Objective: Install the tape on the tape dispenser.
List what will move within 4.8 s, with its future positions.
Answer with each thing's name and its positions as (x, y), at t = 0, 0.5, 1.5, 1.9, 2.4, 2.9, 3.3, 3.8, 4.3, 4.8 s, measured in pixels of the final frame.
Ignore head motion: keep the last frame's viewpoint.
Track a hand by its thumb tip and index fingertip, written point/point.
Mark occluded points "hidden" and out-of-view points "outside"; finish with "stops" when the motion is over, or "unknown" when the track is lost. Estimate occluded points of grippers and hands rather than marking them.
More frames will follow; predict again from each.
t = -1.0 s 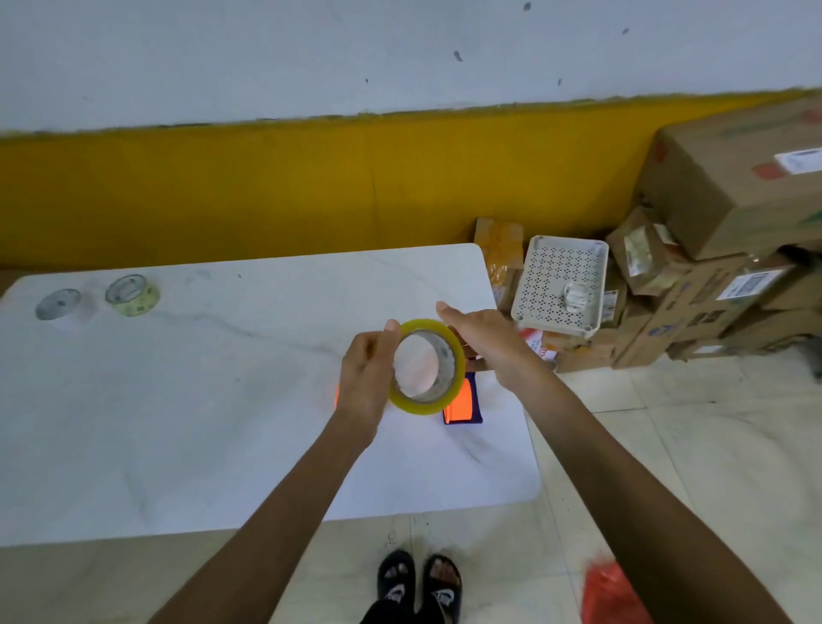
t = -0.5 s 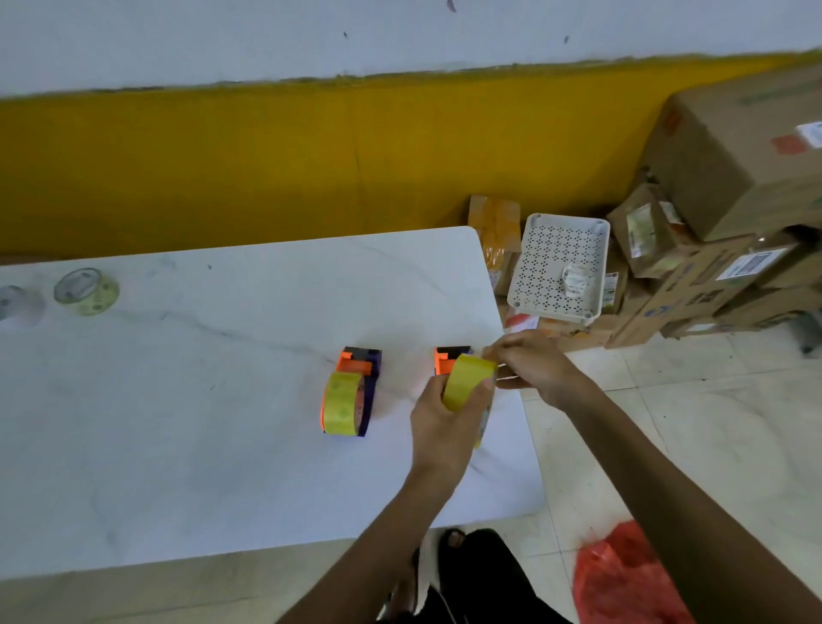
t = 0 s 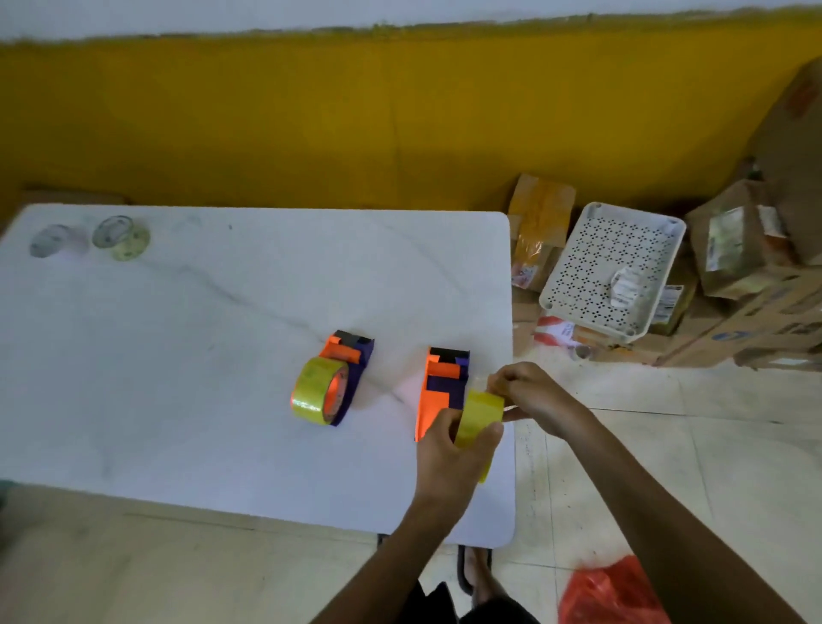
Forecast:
yellow tape roll: (479, 427) (481, 425) (447, 401) (445, 413) (445, 412) (442, 411) (438, 408) (427, 419) (429, 414) (428, 424)
left hand: (497, 420)/(483, 430) (461, 386)/(468, 402) (469, 403)/(454, 390) (463, 406)/(447, 412) (452, 407)/(442, 409) (452, 396)/(431, 413) (453, 389)/(407, 405) (432, 374)/(393, 408) (425, 398)/(409, 418) (423, 373)/(392, 411)
right hand: (493, 382)/(486, 394) (479, 374)/(482, 383) (465, 346)/(463, 358) (455, 376)/(453, 381) (458, 371)/(457, 376) (459, 369)/(465, 375) (454, 362)/(463, 364) (450, 367)/(463, 368) (476, 355)/(471, 358) (477, 351)/(472, 355)

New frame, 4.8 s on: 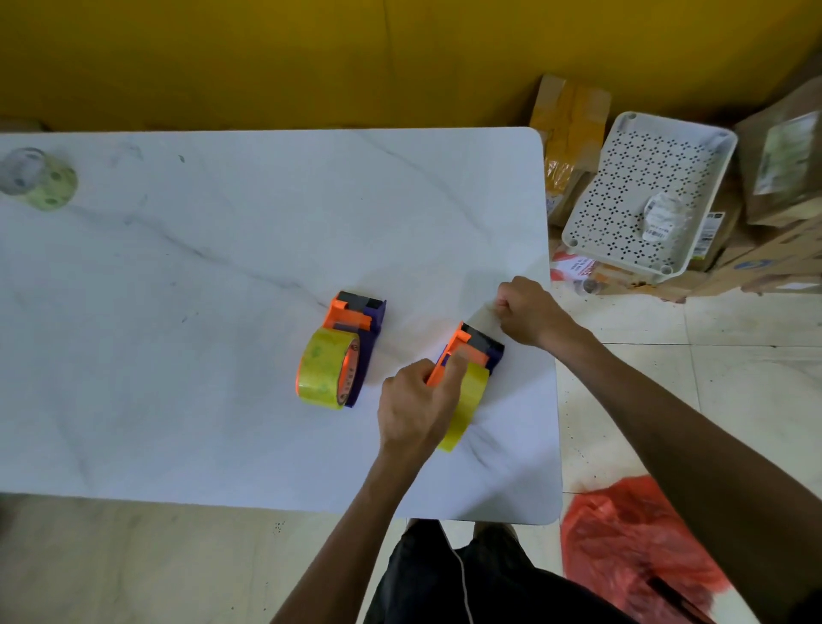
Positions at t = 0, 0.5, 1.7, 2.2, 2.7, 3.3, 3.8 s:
yellow tape roll: (464, 403) (458, 403) (483, 364) (470, 380) (455, 366) (455, 379) (456, 379)
orange and blue tape dispenser: (465, 368) (465, 366) (476, 346) (469, 357) (455, 345) (453, 357) (454, 358)
orange and blue tape dispenser with yellow tape: (339, 350) (339, 350) (339, 350) (339, 350) (339, 350) (339, 350) (357, 357)
left hand: (462, 349)/(426, 397) (409, 360)/(417, 394) (520, 362)/(469, 345) (502, 393)/(474, 376) (482, 374)/(449, 355) (307, 322)/(298, 314) (324, 336)/(332, 349)
right hand: (511, 308)/(507, 315) (508, 328)/(500, 335) (500, 335)/(487, 329) (477, 315)/(468, 349) (460, 308)/(486, 344) (467, 312)/(474, 358) (467, 314)/(473, 359)

